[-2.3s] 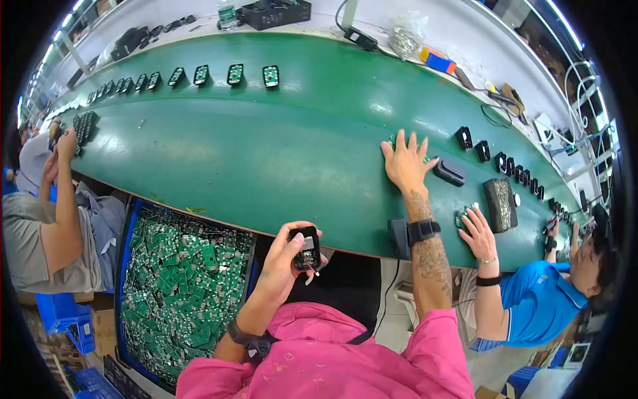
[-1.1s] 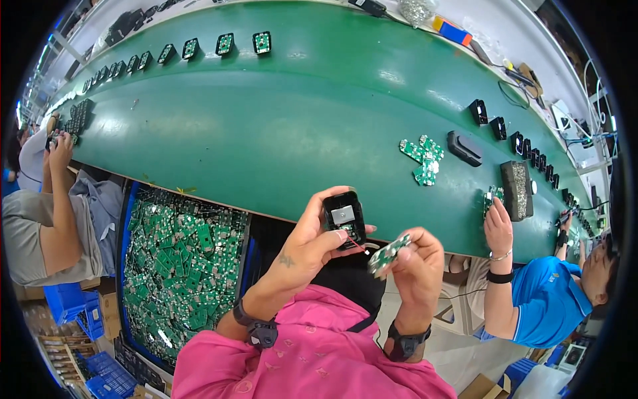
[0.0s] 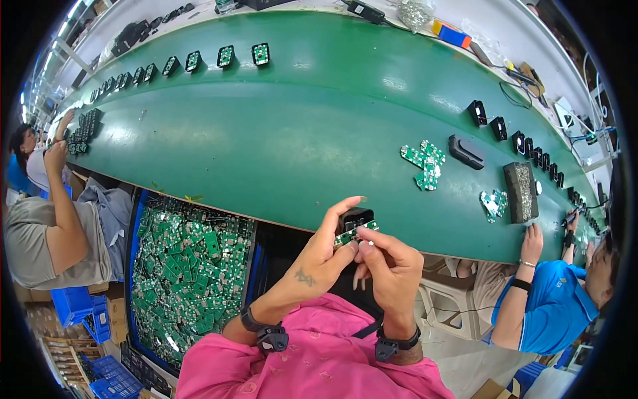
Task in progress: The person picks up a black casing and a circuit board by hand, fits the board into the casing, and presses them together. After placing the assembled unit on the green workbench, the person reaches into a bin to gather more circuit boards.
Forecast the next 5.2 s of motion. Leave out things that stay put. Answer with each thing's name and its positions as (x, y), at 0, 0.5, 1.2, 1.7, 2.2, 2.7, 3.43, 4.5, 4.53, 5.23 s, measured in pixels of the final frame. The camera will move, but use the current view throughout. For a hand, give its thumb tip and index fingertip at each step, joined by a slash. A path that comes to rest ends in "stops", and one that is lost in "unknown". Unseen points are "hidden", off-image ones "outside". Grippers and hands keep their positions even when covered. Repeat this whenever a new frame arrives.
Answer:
black plastic casing: (357, 220) (359, 222) (364, 226) (355, 228) (381, 234) (381, 252) (385, 255) (392, 235) (392, 236) (367, 237)
green circuit board: (356, 233) (356, 236) (353, 242) (346, 242) (382, 247) (376, 268) (383, 270) (394, 249) (394, 252) (386, 254)
left hand: (354, 244)/(358, 199) (356, 244)/(358, 198) (359, 248)/(363, 206) (351, 245)/(353, 211) (369, 254)/(377, 209) (360, 280)/(376, 222) (371, 279)/(381, 215) (380, 252)/(382, 202) (383, 257)/(385, 206) (368, 232)/(379, 215)
right hand: (363, 245)/(359, 229) (371, 244)/(366, 234) (361, 243)/(358, 240) (355, 239)/(347, 237) (389, 254)/(388, 251) (381, 279)/(384, 279) (386, 277)/(390, 277) (411, 246)/(409, 248) (410, 247)/(408, 253) (398, 242)/(393, 259)

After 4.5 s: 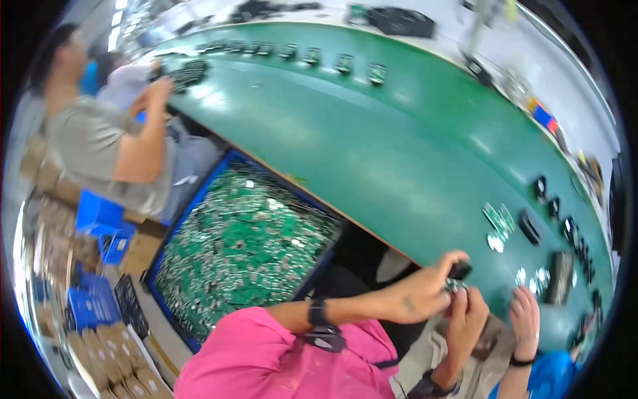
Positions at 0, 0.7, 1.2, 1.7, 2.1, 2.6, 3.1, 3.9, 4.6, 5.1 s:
black plastic casing: (460, 270) (434, 268) (446, 286) (443, 281) (438, 274) (446, 252) (383, 87) (391, 84) stops
green circuit board: (455, 285) (444, 288) (445, 292) (438, 284) (437, 275) (446, 250) (383, 86) (391, 83) stops
black plastic casing: (540, 188) (540, 188) (540, 188) (540, 188) (540, 188) (540, 188) (540, 188) (465, 207) (428, 252) (433, 264)
green circuit board: (495, 241) (495, 241) (495, 241) (495, 241) (495, 241) (495, 241) (495, 241) (492, 247) (489, 252) (443, 286)
left hand: (442, 288)/(457, 245) (436, 264)/(446, 254) (431, 288)/(455, 258) (421, 290)/(438, 264) (420, 274)/(430, 256) (425, 249)/(434, 233) (374, 80)/(375, 73) (452, 205)/(447, 187) (419, 234)/(433, 235) (428, 243)/(441, 248)
right hand: (463, 287)/(460, 293) (454, 281)/(445, 295) (450, 293)/(445, 301) (435, 288)/(435, 298) (434, 279)/(439, 274) (440, 252)/(448, 234) (466, 247)/(471, 242) (463, 229)/(474, 220) (497, 263)/(495, 263) (454, 281)/(448, 279)

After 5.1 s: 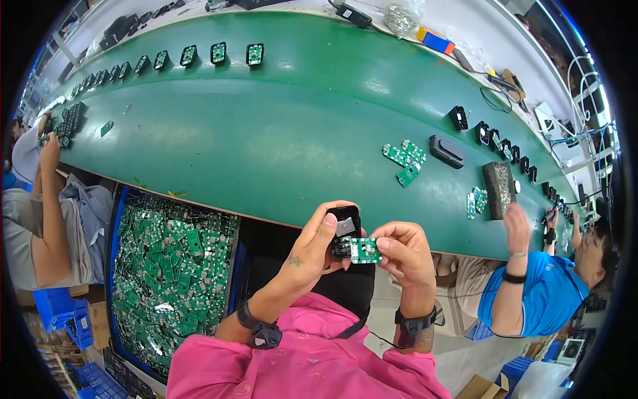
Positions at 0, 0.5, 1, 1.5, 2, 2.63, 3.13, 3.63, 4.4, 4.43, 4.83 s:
black plastic casing: (344, 230) (347, 232) (355, 228) (364, 238) (358, 233) (357, 235) (364, 235) (353, 220) (354, 243) (355, 244) (372, 243)
green circuit board: (365, 250) (367, 249) (357, 235) (357, 245) (361, 245) (359, 250) (365, 248) (359, 234) (377, 261) (378, 263) (363, 266)
left hand: (330, 210)/(351, 208) (332, 212)/(354, 210) (353, 240)/(355, 207) (355, 254)/(357, 219) (354, 254)/(353, 207) (351, 260)/(353, 210) (352, 256)/(364, 207) (350, 247)/(348, 197) (340, 248)/(346, 211) (343, 254)/(349, 213) (357, 246)/(357, 204)
right hand: (379, 239)/(371, 238) (385, 236)/(377, 236) (375, 231)/(373, 226) (368, 242)/(361, 240) (376, 252)/(376, 250) (370, 261)/(372, 253) (372, 259)/(373, 257) (377, 239)/(380, 236) (382, 243)/(380, 266) (383, 244)/(383, 267) (359, 261)/(367, 268)

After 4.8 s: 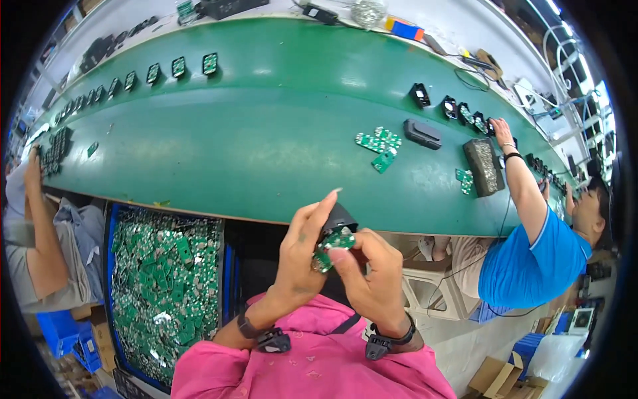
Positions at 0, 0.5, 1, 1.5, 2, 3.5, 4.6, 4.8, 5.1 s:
black plastic casing: (338, 223) (347, 228) (341, 227) (337, 226) (329, 153) (236, 63) stops
green circuit board: (334, 249) (346, 240) (342, 233) (337, 227) (328, 153) (235, 62) stops
black plastic casing: (420, 95) (420, 95) (420, 95) (420, 95) (420, 95) (313, 209) (322, 210) (333, 213) (336, 215)
green circuit board: (384, 162) (384, 162) (384, 162) (384, 162) (384, 162) (387, 163) (336, 225) (331, 226) (331, 229)
left hand: (335, 235)/(329, 192) (333, 244)/(340, 202) (334, 235)/(335, 208) (329, 224)/(332, 206) (315, 146)/(319, 134) (284, 189)/(314, 188) (319, 211)/(324, 191) (338, 233)/(331, 192) (339, 237)/(334, 196)
right hand: (337, 248)/(346, 255) (351, 233)/(367, 244) (349, 228)/(361, 238) (343, 223)/(350, 217) (349, 181)/(353, 165) (376, 173)/(391, 163) (360, 214)/(350, 230) (353, 217)/(350, 219) (339, 228)/(342, 220)

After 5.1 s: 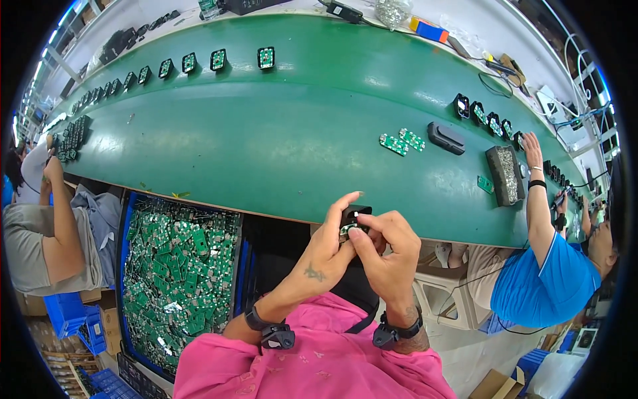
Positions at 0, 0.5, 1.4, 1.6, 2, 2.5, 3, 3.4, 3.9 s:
black plastic casing: (357, 216) (357, 216) (361, 216) (363, 217) (365, 222) (359, 216) (335, 212) (353, 219) (350, 212)
green circuit board: (351, 230) (351, 228) (359, 233) (362, 232) (364, 235) (356, 230) (350, 229) (369, 224) (366, 233)
left hand: (359, 239)/(356, 197) (355, 237)/(352, 194) (351, 244)/(347, 184) (353, 244)/(351, 186) (353, 248)/(358, 195) (352, 241)/(352, 195) (338, 214)/(335, 195) (342, 221)/(350, 195) (353, 231)/(348, 188)
right hand: (360, 230)/(363, 222) (363, 231)/(365, 230) (370, 242)/(373, 240) (371, 244)/(373, 241) (373, 247)/(376, 244) (366, 238)/(370, 235) (367, 233)/(367, 232) (394, 220)/(383, 226) (380, 225)/(375, 240)

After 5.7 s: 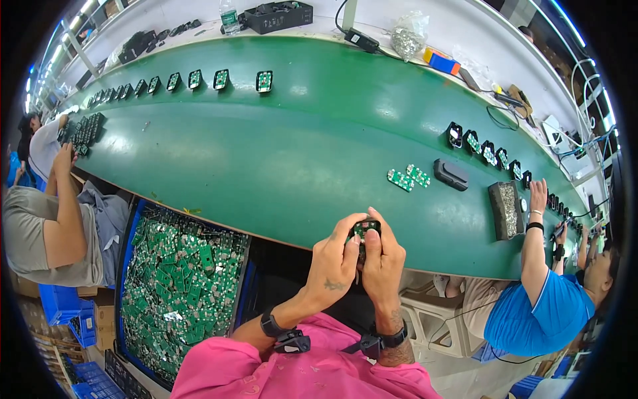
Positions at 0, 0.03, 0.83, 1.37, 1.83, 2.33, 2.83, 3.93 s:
black plastic casing: (366, 233) (367, 232) (296, 88) stops
green circuit board: (366, 234) (367, 232) (296, 87) stops
black plastic casing: (455, 135) (455, 135) (451, 132) (344, 198) (336, 232) (339, 245) (349, 253) (364, 252)
green circuit board: (401, 180) (401, 180) (401, 180) (401, 180) (398, 226) (406, 237) (392, 258) (358, 259)
left hand: (355, 235)/(360, 214) (356, 231)/(360, 211) (292, 83)/(286, 72) (331, 184)/(340, 183) (325, 213)/(346, 214) (336, 224)/(352, 226) (350, 234)/(361, 230) (361, 268)/(362, 225)
right hand: (370, 227)/(371, 208) (372, 224)/(373, 205) (444, 138)/(459, 148) (388, 203)/(394, 184) (398, 240)/(408, 225) (403, 243)/(415, 234) (400, 252)/(399, 250) (366, 259)/(368, 252)

